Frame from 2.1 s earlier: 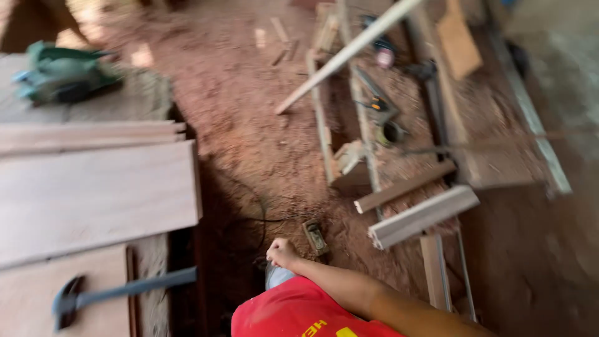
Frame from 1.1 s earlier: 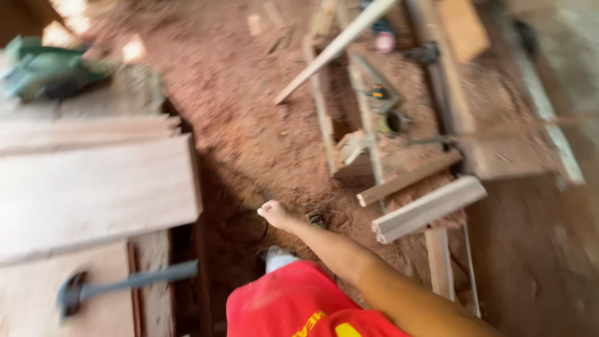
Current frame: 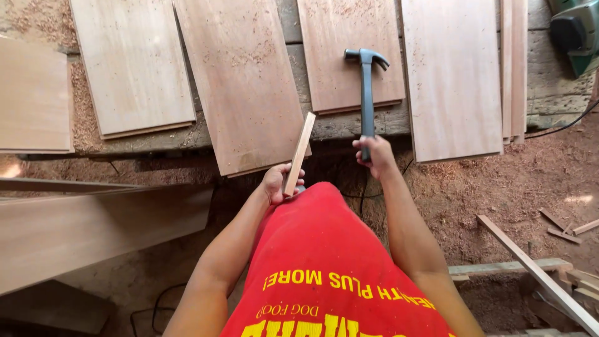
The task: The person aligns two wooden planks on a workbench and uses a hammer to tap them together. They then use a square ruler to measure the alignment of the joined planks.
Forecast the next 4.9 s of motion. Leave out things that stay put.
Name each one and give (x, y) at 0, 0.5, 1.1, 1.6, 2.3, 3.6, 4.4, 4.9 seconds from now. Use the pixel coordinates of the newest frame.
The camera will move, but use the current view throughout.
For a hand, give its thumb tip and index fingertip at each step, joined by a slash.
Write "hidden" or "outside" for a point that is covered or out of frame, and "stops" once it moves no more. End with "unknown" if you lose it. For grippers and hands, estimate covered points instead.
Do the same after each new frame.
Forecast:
black claw hammer: (367, 98) (399, 165) (359, 161) (358, 157) (383, 157) (371, 160) (352, 162) (348, 158)
short wooden stick: (299, 154) (322, 163) (332, 155) (330, 155) (334, 152) (336, 151) (331, 152) (329, 151)
left hand: (291, 164)/(300, 172) (322, 178)/(319, 182) (326, 168)/(324, 182) stops
right hand: (360, 139)/(360, 141) (378, 201)/(382, 196) (357, 190)/(366, 184) (364, 178)/(366, 184) (377, 172)/(376, 179) (364, 180)/(366, 186) (356, 190)/(363, 187) (354, 186)/(360, 183)

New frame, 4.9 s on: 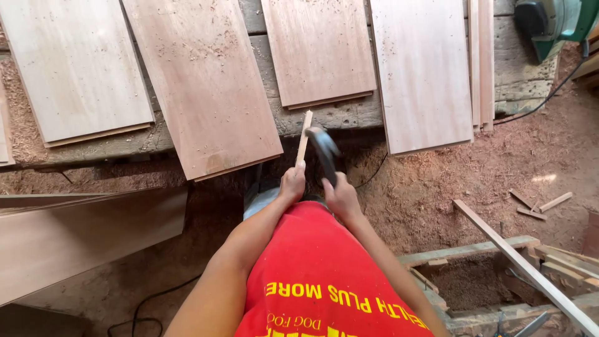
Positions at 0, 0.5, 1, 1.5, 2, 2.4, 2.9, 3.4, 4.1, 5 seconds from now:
black claw hammer: (326, 159) (329, 156) (373, 187) (380, 210) (423, 196) (393, 166) (360, 110) (349, 67) (346, 32) (515, 158)
short wooden stick: (303, 143) (305, 139) (282, 136) (311, 136) (334, 135) (325, 138) (309, 102) (295, 85) (290, 79) (314, 121)
left hand: (301, 160)/(299, 178) (301, 160)/(299, 176) (279, 163)/(269, 158) (287, 164)/(293, 161) (314, 173)/(318, 168) (320, 144)/(327, 153) (322, 94)/(317, 112) (300, 87)/(305, 98) (303, 31)/(299, 35) (321, 66)/(323, 65)
right hand: (330, 181)/(336, 177) (330, 178)/(336, 174) (370, 200)/(366, 182) (456, 249)/(442, 197) (549, 233)/(512, 179) (428, 137)/(447, 125) (411, 107)/(388, 101) (376, 93)/(368, 98) (317, 83)/(309, 89) (480, 237)/(453, 233)

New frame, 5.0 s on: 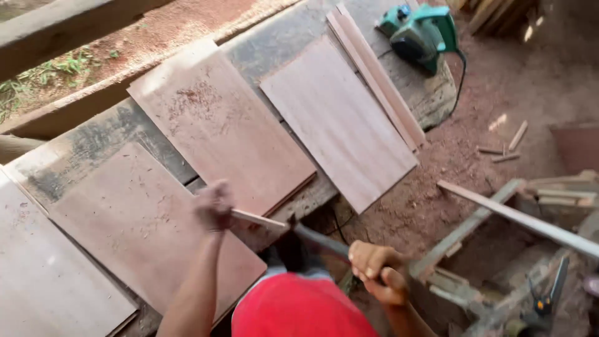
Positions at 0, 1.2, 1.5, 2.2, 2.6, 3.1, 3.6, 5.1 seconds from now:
black claw hammer: (329, 244) (357, 247) (385, 205) (361, 187) (353, 161) (353, 161) (353, 161) (362, 166)
short wooden stick: (249, 217) (225, 205) (236, 200) (236, 200) (241, 188) (293, 220) (392, 288) hidden
left hand: (222, 182)/(223, 179) (260, 205)/(258, 200) (237, 221)/(236, 216) (240, 223)/(239, 217) (256, 196)/(257, 189) (287, 220)/(292, 212) (309, 267)/(307, 250) (276, 267)/(268, 263)
right hand: (388, 272)/(374, 274) (397, 246)/(391, 253) (437, 184)/(433, 195) (390, 225)/(376, 232) (360, 217)/(356, 217) (323, 248)/(335, 227) (394, 287)/(384, 290) (366, 199)/(368, 205)

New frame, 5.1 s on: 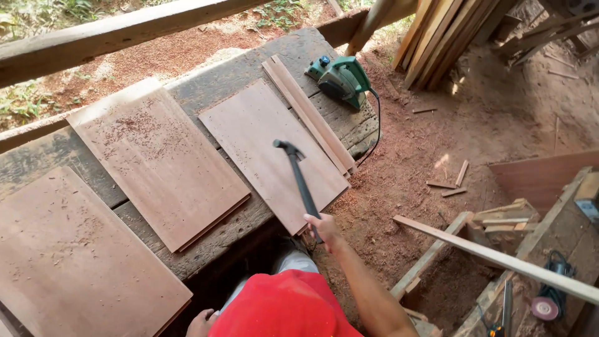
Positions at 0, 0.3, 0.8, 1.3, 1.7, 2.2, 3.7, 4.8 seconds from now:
black claw hammer: (302, 185) (343, 150) (323, 140) stops
reddish-brown wooden plank: (159, 164) (159, 164) (159, 164) (131, 182) (122, 182) (131, 175) (161, 193) (86, 269)
pale pink wooden plank: (271, 154) (271, 154) (271, 154) (245, 164) (239, 161) (239, 153) (268, 134) (246, 166)
left hand: (222, 305)/(215, 303) (222, 284)/(217, 285) (220, 259)/(214, 261) (160, 251)/(122, 264) (158, 246)/(127, 263) (154, 243)/(128, 260) (170, 247)/(194, 245) (190, 278)/(197, 276)
right hand: (305, 215)/(309, 222) (343, 185)/(348, 190) (328, 175)/(333, 175) (299, 210)/(295, 218) (294, 205)/(299, 209) (293, 204)/(295, 208) (315, 167)/(321, 173) (301, 205)/(295, 214)

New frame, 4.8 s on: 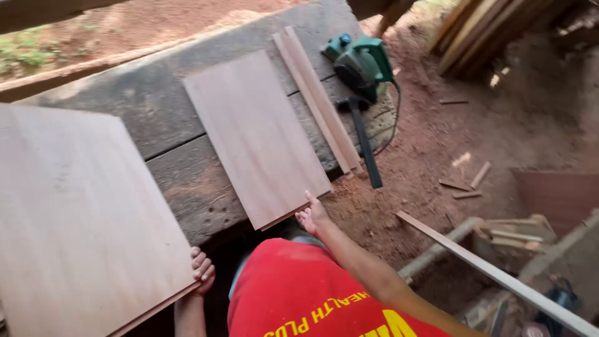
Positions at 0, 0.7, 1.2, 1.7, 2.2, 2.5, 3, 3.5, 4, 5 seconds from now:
reddish-brown wooden plank: (80, 225) (184, 163) (179, 175) (182, 176) (182, 165) (184, 176) (83, 127) (65, 121) (42, 81) (160, 190)
pale pink wooden plank: (256, 139) (259, 125) (259, 125) (261, 115) (258, 112) (257, 125) stops
long thin wooden strip: (312, 103) (309, 97) (307, 105) (314, 115) stops
long thin wooden strip: (318, 99) (318, 99) (318, 99) (318, 99) (318, 99) (318, 99) (318, 99) (292, 96) (288, 106) (289, 113)
left hand: (186, 249)/(194, 249) (170, 237)/(187, 233) (153, 244)/(163, 247) (198, 241)/(188, 257) (211, 235)/(203, 241) (175, 244)/(192, 244) outside outside outside (168, 279)/(165, 275)
right hand: (308, 188)/(300, 196) (340, 161)/(341, 171) (332, 171)/(338, 169) (299, 171)/(294, 178) (295, 187)/(294, 190) (289, 195)/(278, 203) (315, 154)/(319, 147) (334, 153)/(339, 144) (322, 161)/(320, 157) (321, 167)/(321, 168)

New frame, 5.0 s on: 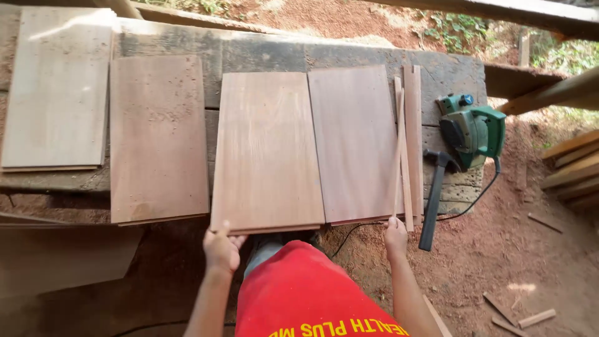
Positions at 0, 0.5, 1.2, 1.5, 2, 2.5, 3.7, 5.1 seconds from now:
reddish-brown wooden plank: (267, 150) (279, 143) (282, 138) (283, 138) (282, 136) (283, 133) (290, 128) (284, 127)
long thin wooden strip: (398, 154) (373, 214) (364, 284) (363, 285) (359, 282) (355, 279) (355, 281) (344, 245)
left hand: (226, 216)/(224, 212) (253, 214)/(249, 220) (263, 193)/(251, 197) (264, 191)/(245, 200) (264, 191)/(247, 198) (265, 189)/(248, 197) (273, 193)/(251, 189) (273, 193)/(249, 189)
right hand: (391, 217)/(390, 217) (398, 280)/(394, 295) outside outside outside outside outside (344, 293)/(342, 312)

